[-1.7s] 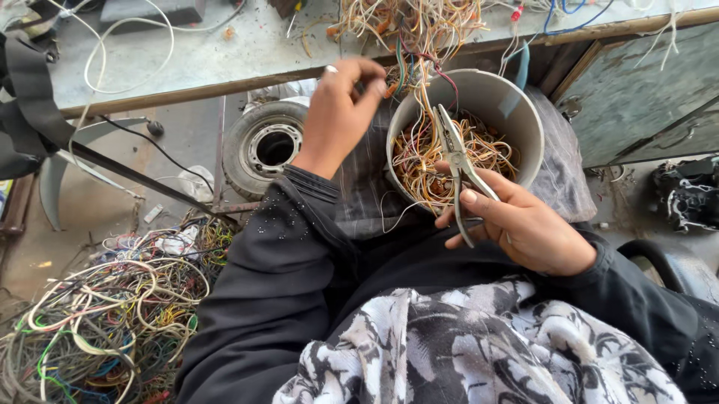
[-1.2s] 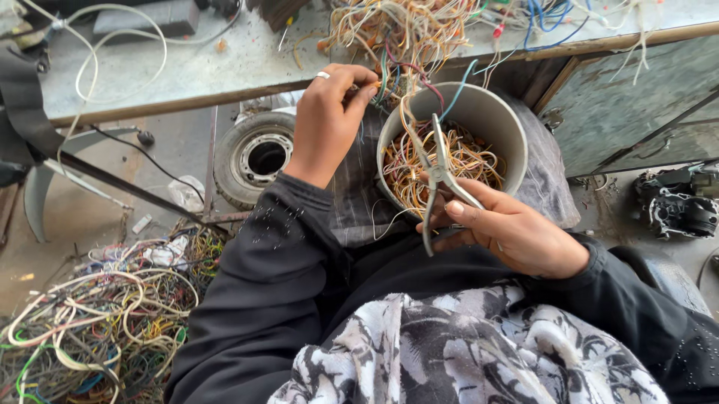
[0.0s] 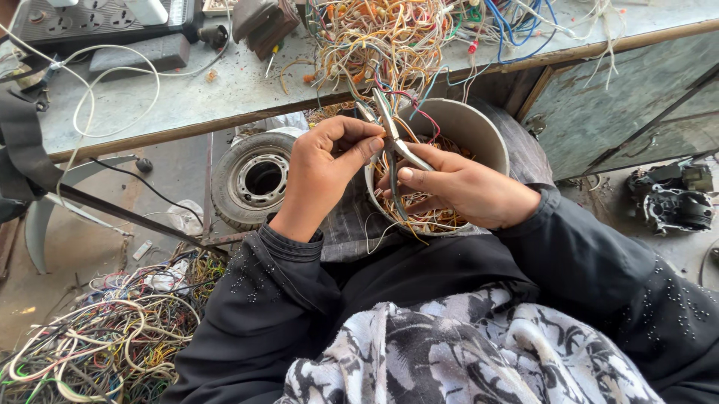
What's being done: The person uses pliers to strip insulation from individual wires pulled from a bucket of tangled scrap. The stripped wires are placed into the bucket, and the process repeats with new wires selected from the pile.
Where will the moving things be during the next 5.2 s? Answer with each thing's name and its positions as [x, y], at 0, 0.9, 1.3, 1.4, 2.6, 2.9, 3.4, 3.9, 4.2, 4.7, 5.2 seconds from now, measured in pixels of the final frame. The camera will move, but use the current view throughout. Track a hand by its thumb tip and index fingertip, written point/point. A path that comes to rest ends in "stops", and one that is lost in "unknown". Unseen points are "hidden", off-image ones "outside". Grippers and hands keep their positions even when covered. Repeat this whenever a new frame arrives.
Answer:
metal long-nose pliers: [394, 144] [395, 138] [398, 138] [403, 139] [426, 180] [422, 163] [418, 167] stops
left hand: [378, 142]/[378, 133] [375, 140]/[375, 131] [378, 141]/[376, 131] [378, 141]/[377, 133] [456, 110]/[470, 80] [311, 72]/[306, 62] [348, 109]/[349, 115] [335, 99]/[338, 102] [355, 112]/[354, 94] [340, 123]/[346, 106] [349, 117]/[361, 126]
right hand: [405, 170]/[381, 146] [406, 158]/[385, 146] [398, 164]/[401, 171] [398, 169]/[400, 169] [431, 192]/[410, 183] [435, 191]/[408, 179] [431, 193]/[403, 181] [431, 197]/[402, 187] stops

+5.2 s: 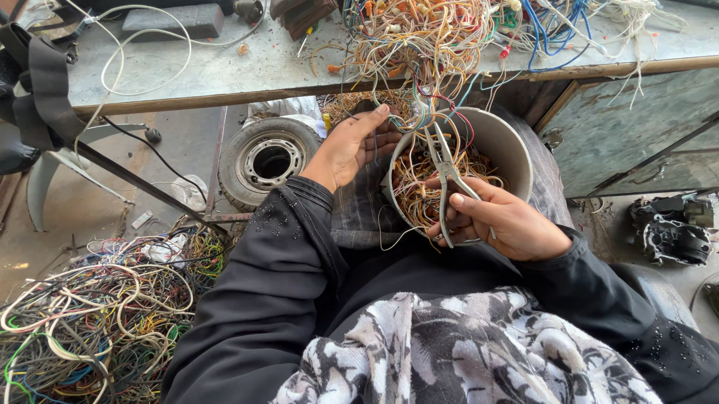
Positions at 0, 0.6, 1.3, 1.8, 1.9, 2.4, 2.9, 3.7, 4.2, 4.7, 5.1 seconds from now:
metal long-nose pliers: [446, 171] [445, 171] [449, 171] [443, 171] [436, 171] [409, 151] [400, 138] [405, 135] [409, 135] [412, 170] [406, 181]
tangle of orange, yellow and white wires: [420, 38] [420, 38] [431, 32] [427, 34] [427, 36] [424, 39] [425, 38] [424, 39] [421, 39] [423, 44] [421, 52]
left hand: [381, 108]/[391, 118] [317, 93]/[330, 98] [353, 48]/[354, 41] [397, 99]/[401, 93] [393, 104]/[397, 101] [375, 119]/[381, 117] [372, 118]/[381, 115] [385, 123]/[384, 120] [390, 127]/[387, 122] [380, 114]/[374, 110] [516, 169]/[540, 147]
right hand: [458, 197]/[430, 185] [458, 197]/[429, 186] [464, 198]/[435, 185] [458, 199]/[434, 179] [452, 198]/[429, 179] [421, 175]/[402, 161] [411, 163]/[387, 154] [415, 157]/[396, 138] [411, 156]/[404, 157] [419, 200]/[403, 183] [439, 215]/[425, 186]

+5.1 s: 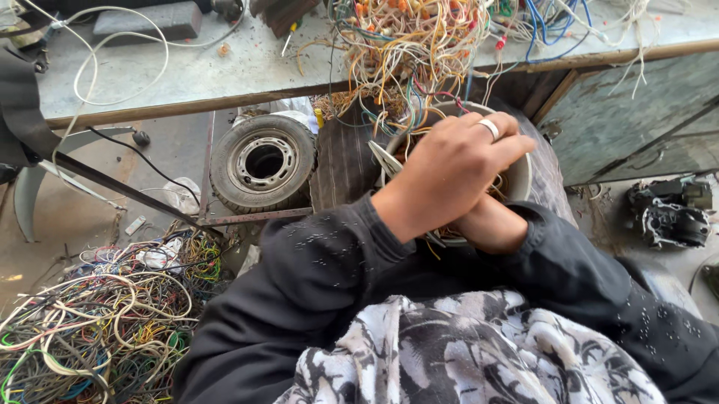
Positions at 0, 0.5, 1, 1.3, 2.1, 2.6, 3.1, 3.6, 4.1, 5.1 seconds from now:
metal long-nose pliers: [402, 177] [405, 186] [531, 148] [508, 151] [484, 160] [473, 165] [470, 163] [465, 165] [435, 164] [395, 137]
tangle of orange, yellow and white wires: [413, 40] [413, 40] [408, 44] [411, 40] [418, 35] [416, 35] [416, 33] [423, 28] [425, 26] [415, 25]
left hand: [514, 163]/[539, 141] [355, 61]/[353, 49] [356, 87]/[347, 85] [364, 94]/[369, 74] [391, 110]/[372, 99] [398, 110]/[381, 104] [392, 112]/[382, 103] [379, 77]/[375, 71] [367, 109]/[371, 91] [375, 135]/[381, 126]
right hand: [437, 210]/[421, 181] [425, 206]/[404, 187] [548, 190]/[525, 143] [534, 184]/[504, 148] [508, 193]/[481, 157] [500, 194]/[471, 161] [498, 194]/[466, 161] [494, 194]/[461, 160] [459, 192]/[433, 160] [410, 162]/[395, 136]

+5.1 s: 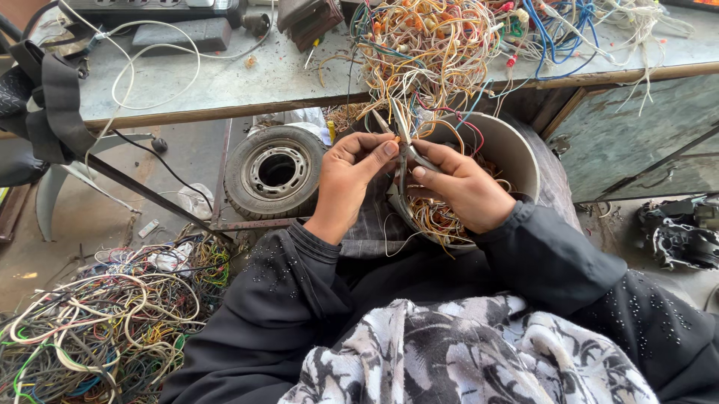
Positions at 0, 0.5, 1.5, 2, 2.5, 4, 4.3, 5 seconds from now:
metal long-nose pliers: [406, 149] [411, 156] [429, 168] [577, 162] [596, 155] [517, 234] stops
tangle of orange, yellow and white wires: [427, 47] [438, 46] [439, 43] [442, 64] [442, 64] [422, 70] [422, 68] [430, 61]
teal and blue wires with small connector: hidden hidden hidden hidden hidden hidden [399, 121] [417, 130]
left hand: [387, 147]/[392, 138] [394, 153]/[395, 144] [388, 143]/[389, 136] [478, 174]/[480, 158] [475, 151]/[485, 139] [362, 117]/[369, 125] [375, 119]/[389, 118] [387, 130]/[413, 132]
right hand: [420, 172]/[405, 148] [420, 175]/[408, 146] [437, 194]/[421, 186] [586, 206]/[537, 166] [599, 189]/[563, 150] [541, 194]/[548, 171] [562, 174]/[563, 154] [438, 188]/[437, 157]

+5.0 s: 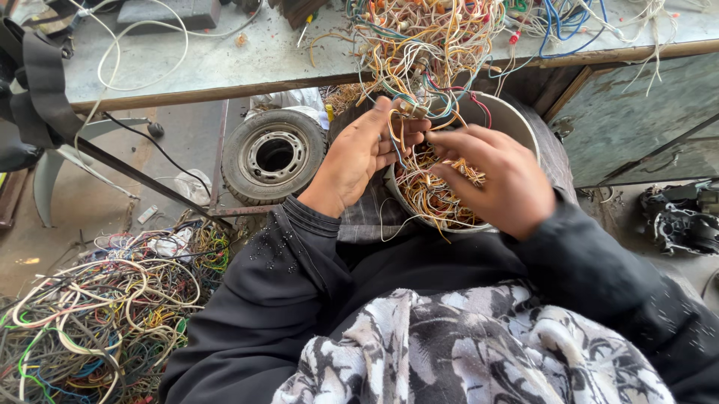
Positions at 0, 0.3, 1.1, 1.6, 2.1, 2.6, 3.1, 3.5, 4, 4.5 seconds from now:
metal long-nose pliers: [517, 218] [517, 218] [517, 218] [517, 218] [517, 218] [517, 218] [517, 218] [517, 218] [514, 214] [539, 199]
tangle of orange, yellow and white wires: [427, 36] [429, 33] [425, 35] [424, 34] [443, 35] [442, 37] [436, 37] stops
teal and blue wires with small connector: [413, 111] [406, 115] [410, 114] [412, 121] [501, 82] [461, 129] [455, 137] [455, 134] [460, 134] [448, 125]
left hand: [383, 111]/[409, 113] [391, 117]/[407, 116] [389, 114]/[402, 108] [396, 123]/[409, 117] [320, 94]/[327, 83] [301, 76]/[324, 73] [365, 145]/[346, 121] [416, 154]/[409, 142] [440, 153]/[453, 127] [429, 141]/[442, 124]
right hand: [436, 171]/[435, 138] [408, 136]/[414, 109] [489, 155]/[489, 145] [425, 136]/[426, 108] [503, 100]/[502, 80] [478, 146]/[475, 123] [490, 160]/[484, 135] [549, 185]/[557, 177] [518, 219]/[534, 201] [549, 191]/[538, 176]

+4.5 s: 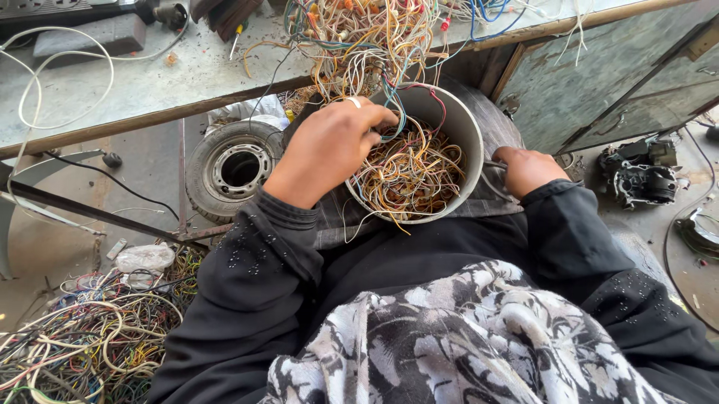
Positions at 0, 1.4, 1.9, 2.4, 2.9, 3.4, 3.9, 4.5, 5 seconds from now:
metal long-nose pliers: [500, 180] [534, 98] [485, 141] [447, 163] [452, 158] [440, 171] [427, 165] stops
teal and blue wires with small connector: [394, 121] [349, 146] [375, 138] [399, 112] [412, 124] [404, 161] [400, 164] [408, 159] [408, 160]
left hand: [377, 139]/[387, 121] [282, 177]/[293, 142] [361, 149]/[364, 132] [397, 131]/[393, 103] [411, 142]/[404, 115] [402, 177]/[397, 153] [396, 178]/[398, 163] [393, 175]/[398, 161] [385, 183]/[401, 166]
right hand: [509, 171]/[498, 157] [514, 139]/[506, 118] [478, 179]/[468, 153] [451, 204]/[449, 158] [459, 191]/[448, 155] [455, 200]/[436, 168] [453, 190]/[426, 168] [506, 164]/[422, 168] [458, 192]/[417, 165]

